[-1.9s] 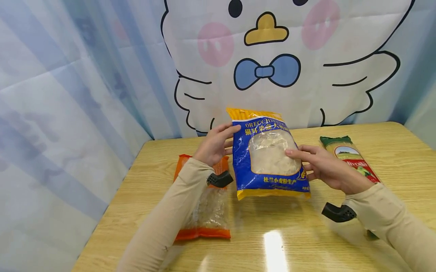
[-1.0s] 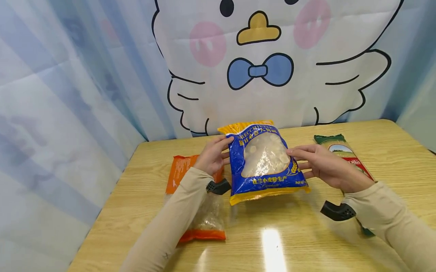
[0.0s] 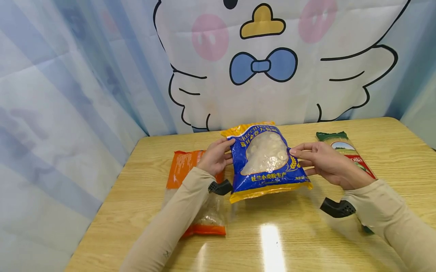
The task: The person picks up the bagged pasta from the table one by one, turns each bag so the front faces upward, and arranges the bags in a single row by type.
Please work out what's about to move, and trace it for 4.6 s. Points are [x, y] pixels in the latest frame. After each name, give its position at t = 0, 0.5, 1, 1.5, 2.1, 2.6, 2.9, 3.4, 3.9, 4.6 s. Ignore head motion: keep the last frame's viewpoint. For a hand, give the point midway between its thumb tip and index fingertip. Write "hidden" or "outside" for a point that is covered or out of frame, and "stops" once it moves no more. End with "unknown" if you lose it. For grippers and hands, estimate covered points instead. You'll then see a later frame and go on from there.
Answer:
blue and yellow orecchiette pasta bag: [265, 159] [267, 162] [272, 165] [277, 165] [279, 168] [279, 173] stops
left hand: [235, 138] [237, 144] [240, 145] [240, 143] [243, 145] [246, 151] [242, 150] [231, 147] [221, 147] [200, 144]
right hand: [290, 152] [292, 153] [296, 154] [305, 153] [305, 161] [305, 168] [308, 167] [308, 160] [304, 150] [271, 146]

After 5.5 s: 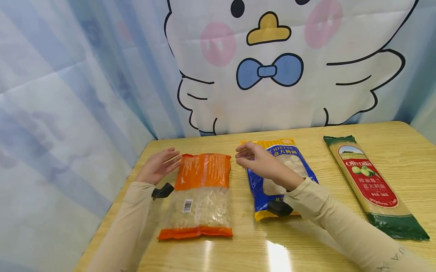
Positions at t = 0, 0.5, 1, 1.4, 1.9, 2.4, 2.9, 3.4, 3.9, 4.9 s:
left hand: [176, 150] [170, 155] [175, 159] [179, 160] [183, 163] [181, 166] [182, 167] [181, 168] [179, 168] [183, 162]
right hand: [237, 156] [224, 166] [221, 174] [224, 180] [224, 182] [226, 187] [226, 190] [227, 192] [223, 185] [221, 170]

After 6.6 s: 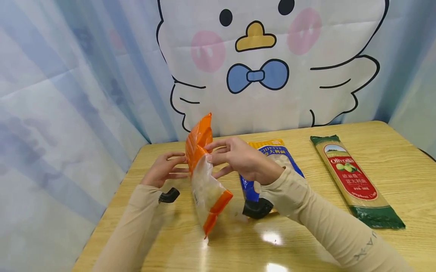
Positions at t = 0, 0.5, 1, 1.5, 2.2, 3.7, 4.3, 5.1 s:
orange and clear pasta bag: [205, 178] [210, 186] [210, 186] [210, 178] [204, 160] [198, 149] [195, 153] [199, 155]
left hand: [187, 155] [201, 141] [207, 148] [207, 144] [197, 130] [181, 115] [171, 122] [175, 129]
right hand: [207, 155] [204, 159] [202, 161] [201, 159] [212, 159] [218, 159] [223, 163] [231, 160]

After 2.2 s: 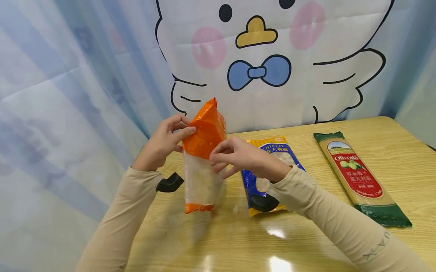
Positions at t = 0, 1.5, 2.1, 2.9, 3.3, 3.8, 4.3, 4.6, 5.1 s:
orange and clear pasta bag: [204, 159] [198, 148] [196, 151] [199, 154] [204, 157] [208, 163] [209, 171] [209, 174] [208, 175]
left hand: [197, 129] [180, 114] [171, 121] [175, 128] [179, 134] [183, 143] [185, 150] stops
right hand: [212, 158] [219, 158] [224, 161] [232, 158] [235, 156] [236, 154] [232, 159] stops

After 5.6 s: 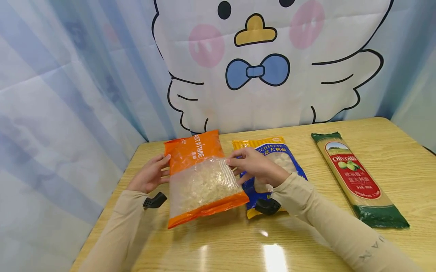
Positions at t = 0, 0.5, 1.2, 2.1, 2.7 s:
orange and clear pasta bag: [201, 178] [198, 180] [199, 185] stops
left hand: [175, 155] [173, 159] [177, 165] [175, 166] [167, 167]
right hand: [227, 163] [222, 168] [223, 175] [228, 178] [229, 172]

